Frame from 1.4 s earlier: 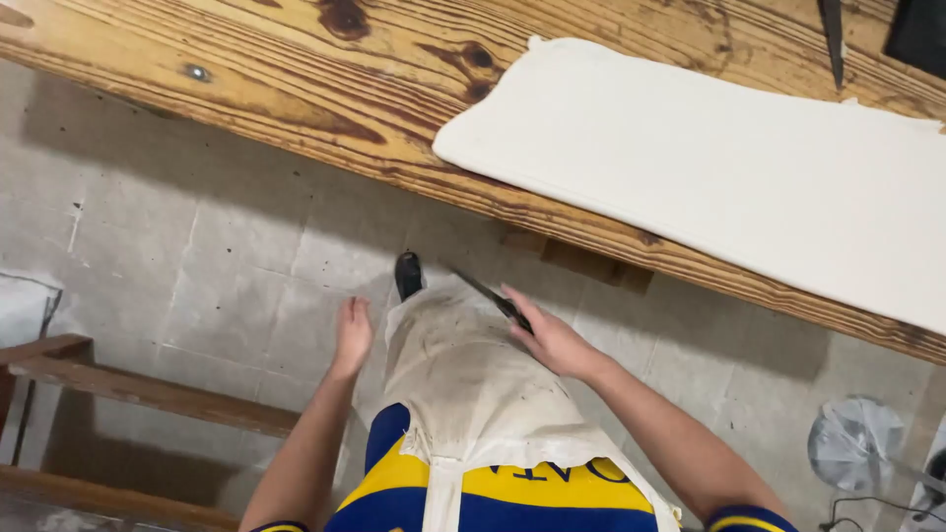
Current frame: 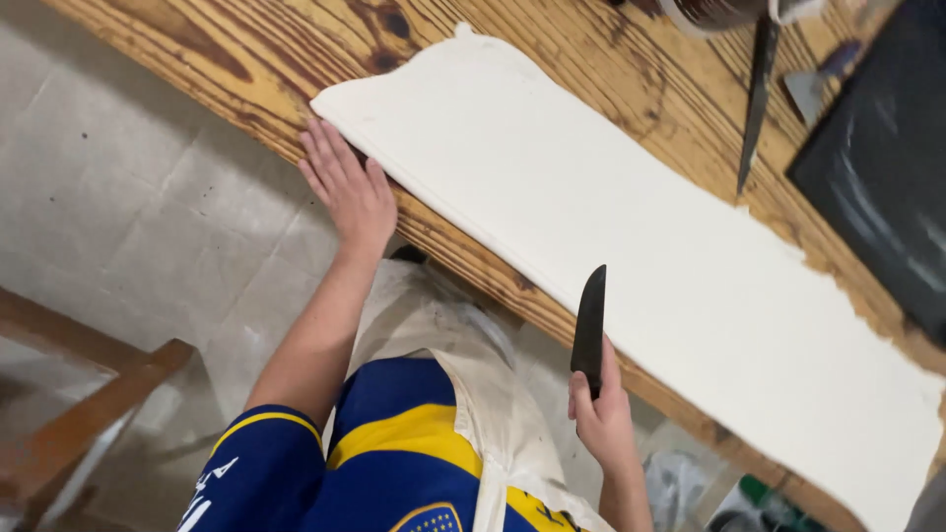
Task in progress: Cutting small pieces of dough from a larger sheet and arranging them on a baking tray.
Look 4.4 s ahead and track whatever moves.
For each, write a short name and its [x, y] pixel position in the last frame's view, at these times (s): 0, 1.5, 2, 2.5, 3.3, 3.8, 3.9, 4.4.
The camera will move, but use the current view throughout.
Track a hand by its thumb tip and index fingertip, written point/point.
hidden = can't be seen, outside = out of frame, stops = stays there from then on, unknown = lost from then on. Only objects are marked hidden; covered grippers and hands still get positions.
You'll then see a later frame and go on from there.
large dark-bladed kitchen knife: [590, 337] [462, 188] [603, 287] [715, 387] [880, 504] outside outside outside
right hand: [581, 375]/[595, 326] [521, 222]/[474, 181] [666, 316]/[623, 290] [783, 418]/[735, 390] outside/[891, 508] outside outside outside

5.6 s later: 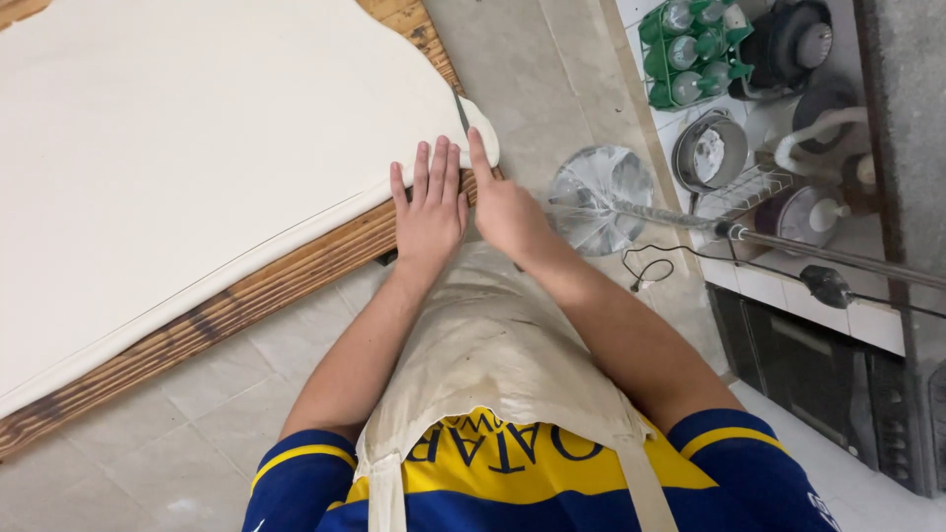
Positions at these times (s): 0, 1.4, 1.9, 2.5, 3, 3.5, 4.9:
large dark-bladed kitchen knife: [467, 126] [588, 139] [432, 224] outside outside outside outside
rounded lump of scrap dough: [483, 133] [518, 191] [414, 359] outside outside outside outside
left hand: [464, 194]/[455, 147] [467, 193]/[471, 159] [403, 352]/[423, 336] outside outside outside outside
right hand: [484, 197]/[473, 131] [534, 207]/[587, 132] [427, 265]/[428, 224] outside outside outside outside

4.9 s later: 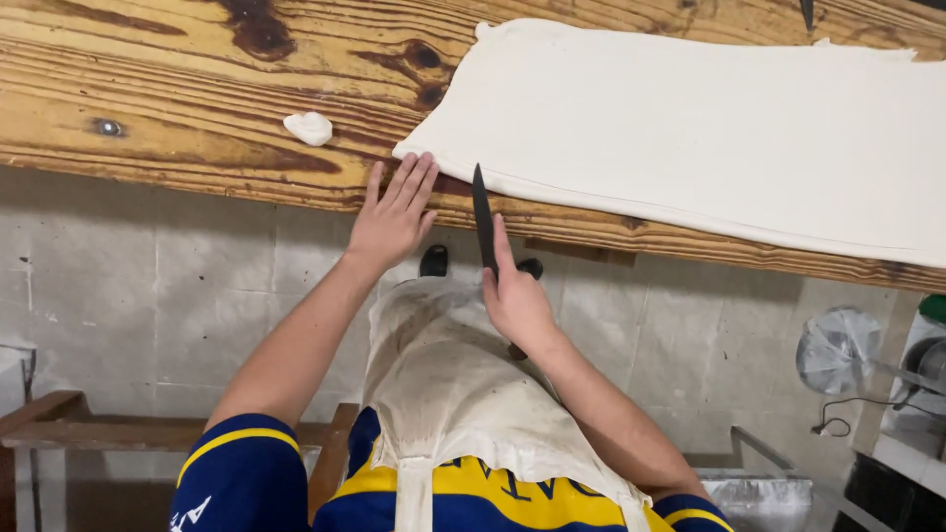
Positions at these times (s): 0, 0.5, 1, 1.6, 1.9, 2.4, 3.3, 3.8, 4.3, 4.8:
large dark-bladed kitchen knife: [486, 241] [443, 186] [489, 202] [587, 230] [637, 239] [698, 256] [840, 269] [935, 276] outside outside
left hand: [435, 212]/[436, 168] [420, 192]/[432, 157] [427, 199]/[433, 159] [434, 210]/[441, 175] [484, 252]/[494, 226] [589, 320]/[598, 301] [708, 306]/[714, 300] [799, 317]/[802, 309] [859, 343]/[866, 336] [918, 334]/[922, 329]
right hand: [487, 273]/[497, 217] [435, 253]/[449, 195] [484, 273]/[496, 211] [572, 282]/[590, 229] [621, 287]/[638, 237] [699, 299]/[714, 252] [833, 318]/[845, 276] [913, 325]/[936, 282] outside outside

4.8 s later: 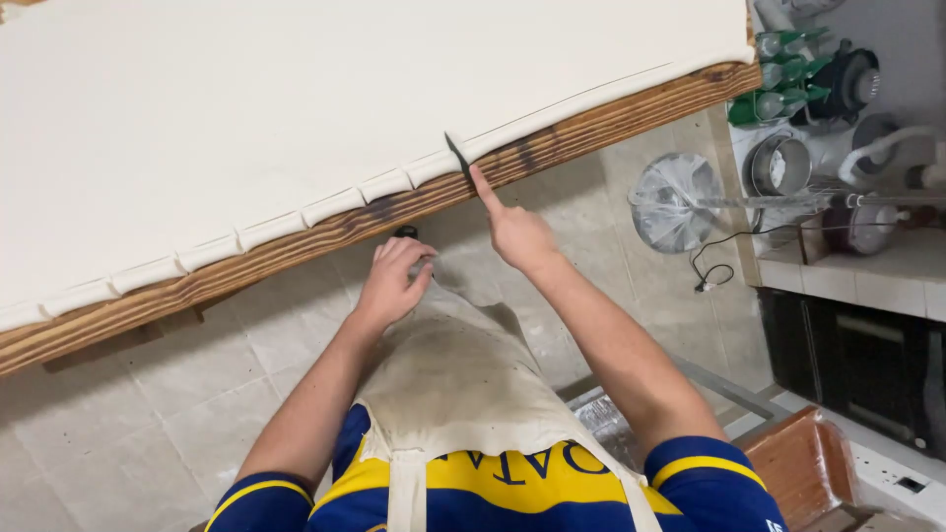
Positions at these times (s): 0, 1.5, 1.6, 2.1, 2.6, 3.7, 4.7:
large dark-bladed kitchen knife: [466, 168] [714, 76] [712, 75] [778, 47] [784, 122] [233, 454] outside
left hand: [428, 265]/[434, 255] [608, 212]/[611, 202] [611, 210]/[614, 200] [616, 203]/[620, 192] [594, 212]/[596, 200] [309, 444]/[314, 452] outside
right hand: [493, 218]/[475, 168] [722, 128]/[719, 74] [725, 127]/[719, 77] [776, 99]/[777, 48] [777, 146]/[779, 98] [458, 292]/[454, 281] [300, 300]/[315, 289]

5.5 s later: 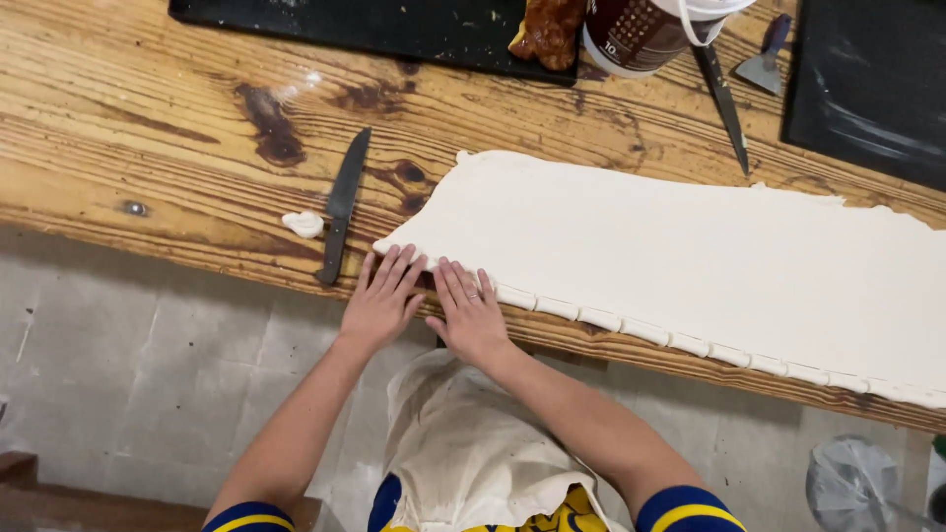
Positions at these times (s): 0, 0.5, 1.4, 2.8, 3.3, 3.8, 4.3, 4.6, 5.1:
small rolled dough piece: [386, 247] [392, 247] hidden hidden hidden [392, 287] [383, 303] [411, 269] [732, 188]
small rolled dough piece: [429, 262] [403, 256] [435, 276] [530, 341] [533, 345] [537, 349] [540, 354] [591, 335] [834, 261]
left hand: [421, 295]/[423, 257] [390, 248]/[399, 245] [433, 277]/[443, 273] [399, 284]/[402, 265] [405, 261]/[394, 224] [401, 289]/[398, 255] [384, 314]/[387, 284] [427, 274]/[421, 266] [737, 201]/[727, 178]
right hand: [429, 314]/[437, 271] [405, 268]/[405, 247] [421, 278]/[425, 255] [520, 342]/[527, 324] [505, 330]/[510, 295] [530, 335]/[530, 307] [549, 351]/[541, 340] [598, 340]/[586, 332] [843, 261]/[846, 241]

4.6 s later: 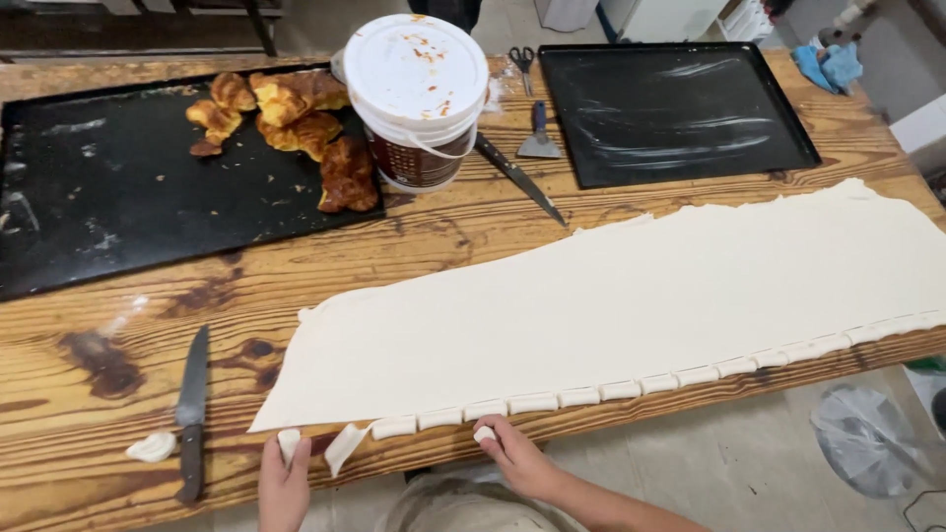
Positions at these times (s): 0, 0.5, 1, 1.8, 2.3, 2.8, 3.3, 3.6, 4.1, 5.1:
small rolled dough piece: [288, 443] [549, 251] [606, 168] [593, 180] stops
small rolled dough piece: [485, 434] [664, 275] [639, 169] [624, 179] stops
small rolled dough piece: [344, 446] [344, 446] [344, 446] [344, 446] [344, 446] [353, 443] [346, 464] [288, 483] [318, 481] [321, 500]
small rolled dough piece: [393, 427] [393, 427] [393, 427] [393, 427] [393, 427] [374, 432] [395, 398] [371, 486] [375, 477] [388, 497]
left hand: [305, 442]/[301, 435] [556, 261]/[543, 244] [602, 177]/[602, 165] [615, 231]/[616, 217] [423, 436]/[403, 421] [358, 455]/[350, 440] [362, 463]/[363, 463] [333, 496]/[333, 475] [326, 483]/[322, 463] [327, 507]/[319, 478]
right hand: [485, 440]/[476, 434] [666, 274]/[662, 256] [647, 168]/[644, 161] [664, 197]/[657, 188] [555, 396]/[543, 367] [379, 445]/[376, 422] [382, 416]/[389, 396] [381, 482]/[360, 475] [372, 485]/[363, 463] [391, 507]/[377, 480]

